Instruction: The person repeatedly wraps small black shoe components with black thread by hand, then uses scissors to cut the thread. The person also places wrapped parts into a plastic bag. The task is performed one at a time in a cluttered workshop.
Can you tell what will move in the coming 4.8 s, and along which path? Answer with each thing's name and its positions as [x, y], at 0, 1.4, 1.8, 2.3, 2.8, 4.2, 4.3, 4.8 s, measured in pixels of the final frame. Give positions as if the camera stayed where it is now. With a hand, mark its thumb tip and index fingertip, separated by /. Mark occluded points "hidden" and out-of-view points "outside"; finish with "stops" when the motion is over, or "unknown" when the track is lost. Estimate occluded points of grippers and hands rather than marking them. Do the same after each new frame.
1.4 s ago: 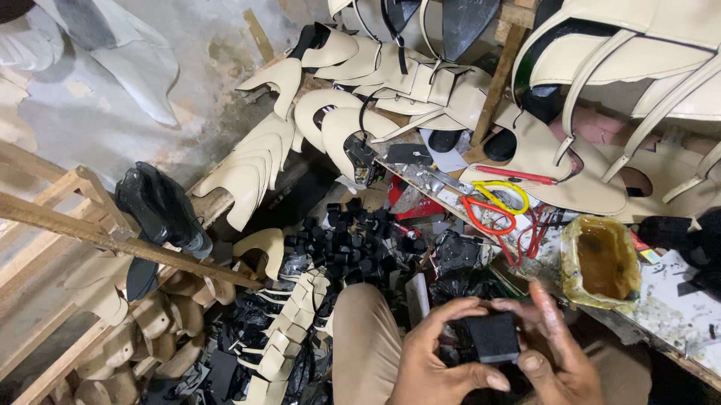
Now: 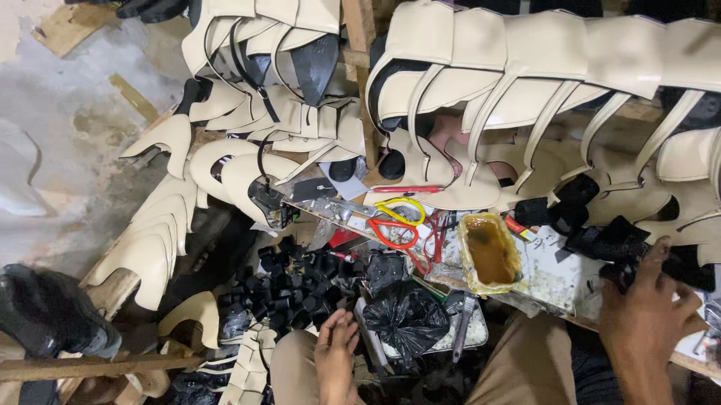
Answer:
black block heel: [623, 273] [368, 342] [400, 345] [381, 349] [359, 343] [354, 338] [349, 335] [389, 335]
black plastic bag: [406, 318] [406, 318] [406, 318] [406, 318] [406, 318] [380, 345] [379, 343] [378, 333]
left hand: [342, 314]/[345, 306] [354, 338]/[363, 321] [394, 350]/[397, 317] [375, 360]/[378, 327] [363, 352]/[359, 324] [340, 328]/[349, 322] [334, 326]/[344, 321] [371, 325]/[388, 315]
right hand: [603, 289]/[670, 240] [493, 291]/[503, 276] [435, 367]/[410, 346] [440, 357]/[400, 339] [405, 360]/[378, 352] [417, 324]/[392, 283] [424, 325]/[400, 285] [429, 332]/[435, 292]

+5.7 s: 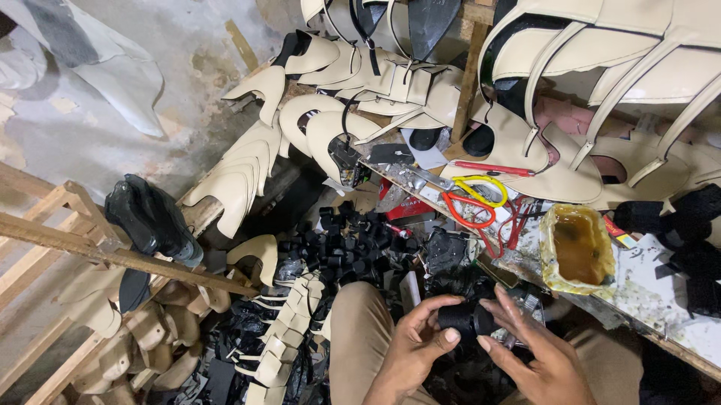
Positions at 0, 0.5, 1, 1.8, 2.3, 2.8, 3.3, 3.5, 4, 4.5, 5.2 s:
black block heel: [462, 321] [461, 320] [480, 321] [485, 317] [486, 342] [490, 333] [480, 345] [485, 349] [448, 330] [358, 283] hidden
left hand: [461, 334]/[460, 303] [467, 335]/[462, 305] [471, 349]/[466, 289] [508, 352]/[471, 281] [500, 380]/[473, 312] [503, 374]/[477, 309] [486, 394]/[468, 315] [502, 387]/[474, 321] [451, 341]/[435, 309] [360, 258]/[360, 262] [397, 266]/[386, 255]
right hand: [488, 346]/[501, 284] [482, 341]/[502, 283] [487, 357]/[515, 283] [509, 346]/[541, 274] [511, 376]/[535, 305] [524, 371]/[557, 292] [508, 379]/[531, 298] [509, 377]/[534, 298] [474, 290]/[462, 274] [451, 299]/[459, 261] [685, 293]/outside

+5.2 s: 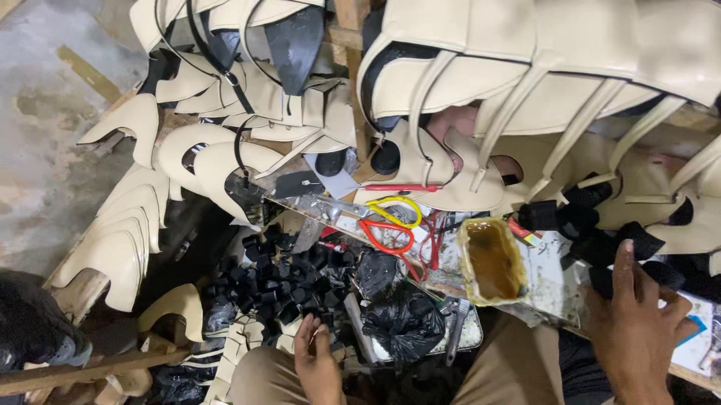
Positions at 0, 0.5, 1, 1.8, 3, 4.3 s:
black block heel: [608, 281] [499, 353] [395, 369] [378, 399] outside [359, 398]
left hand: [321, 322]/[309, 309] [460, 355]/[481, 332] [406, 394]/[383, 345] outside/[370, 370] outside/[353, 379] [343, 402]/[350, 374]
right hand: [587, 297]/[635, 247] [485, 378]/[512, 323] [484, 316]/[495, 283] [426, 404]/[396, 390] outside [423, 389]/[372, 366]

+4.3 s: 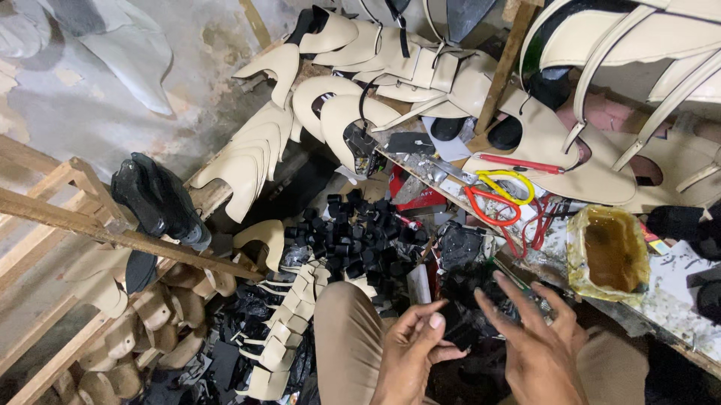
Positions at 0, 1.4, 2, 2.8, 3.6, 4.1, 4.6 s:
black block heel: [453, 323] [444, 307] [469, 307] [480, 321] [489, 318] [499, 329] [510, 333]
left hand: [441, 319]/[445, 304] [442, 299]/[439, 291] [453, 299]/[463, 283] [481, 336]/[475, 299] [501, 347]/[468, 283] [508, 361]/[485, 300] [536, 385]/[497, 298]
right hand: [520, 334]/[478, 295] [506, 307]/[541, 265] [499, 324]/[530, 277] [505, 351]/[525, 287] [519, 345]/[557, 279] [512, 356]/[557, 283] [533, 356]/[569, 289]

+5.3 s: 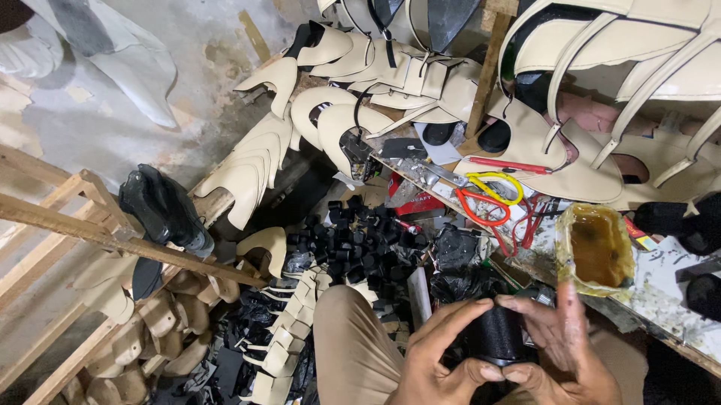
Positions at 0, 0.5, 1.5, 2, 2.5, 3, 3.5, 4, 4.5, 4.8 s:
black block heel: [495, 334] [490, 331] [507, 329] [448, 307] [360, 250] hidden hidden hidden hidden hidden
black block heel: hidden hidden hidden hidden hidden [713, 274] [618, 323] [456, 305] [468, 301] [460, 308]
left hand: [504, 369]/[486, 303] [512, 377]/[476, 300] [513, 360]/[493, 309] [453, 312]/[436, 281] [359, 235]/[353, 251] [488, 276]/[480, 263] [509, 301]/[500, 283] [459, 303]/[455, 277] [460, 307]/[467, 277] [457, 320]/[462, 290]
right hand: [518, 366]/[568, 284] [526, 345]/[551, 280] [578, 287]/[531, 252] [482, 260]/[476, 256] [500, 313]/[504, 288] [696, 299]/outside [625, 351]/[657, 290] [575, 280]/[586, 246] [514, 331]/[494, 303] [521, 330]/[478, 304]

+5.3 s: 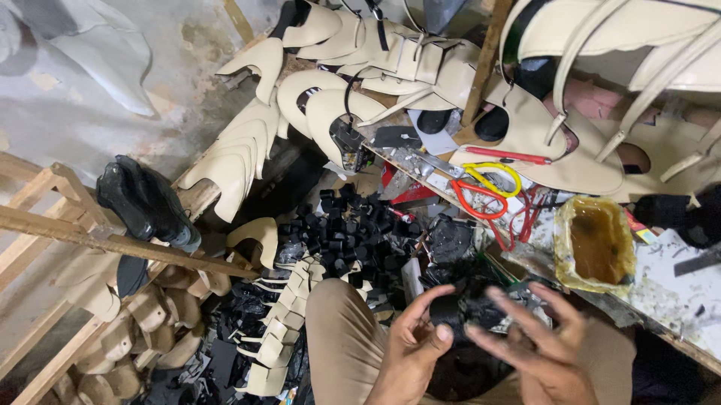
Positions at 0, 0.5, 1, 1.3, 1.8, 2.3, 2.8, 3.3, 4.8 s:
black block heel: [449, 314] [432, 304] [421, 298] [431, 298] [423, 277] [414, 275] [442, 301] [462, 314] [483, 335]
black plastic bag: [462, 279] [462, 279] [462, 279] [461, 311] [457, 282] stops
left hand: [454, 334]/[451, 294] [442, 324]/[425, 286] [426, 302]/[412, 279] [423, 285]/[428, 291] [411, 262]/[413, 260] [400, 259]/[405, 258] [419, 292]/[439, 281] [458, 327]/[458, 288] [477, 369]/[470, 306]
right hand: [506, 331]/[474, 322] [485, 346]/[463, 317] [484, 316]/[502, 272] [475, 302]/[456, 257] [471, 295]/[476, 245] [483, 301]/[479, 260] [485, 312]/[507, 265] [515, 333]/[550, 277] [495, 364]/[523, 297]

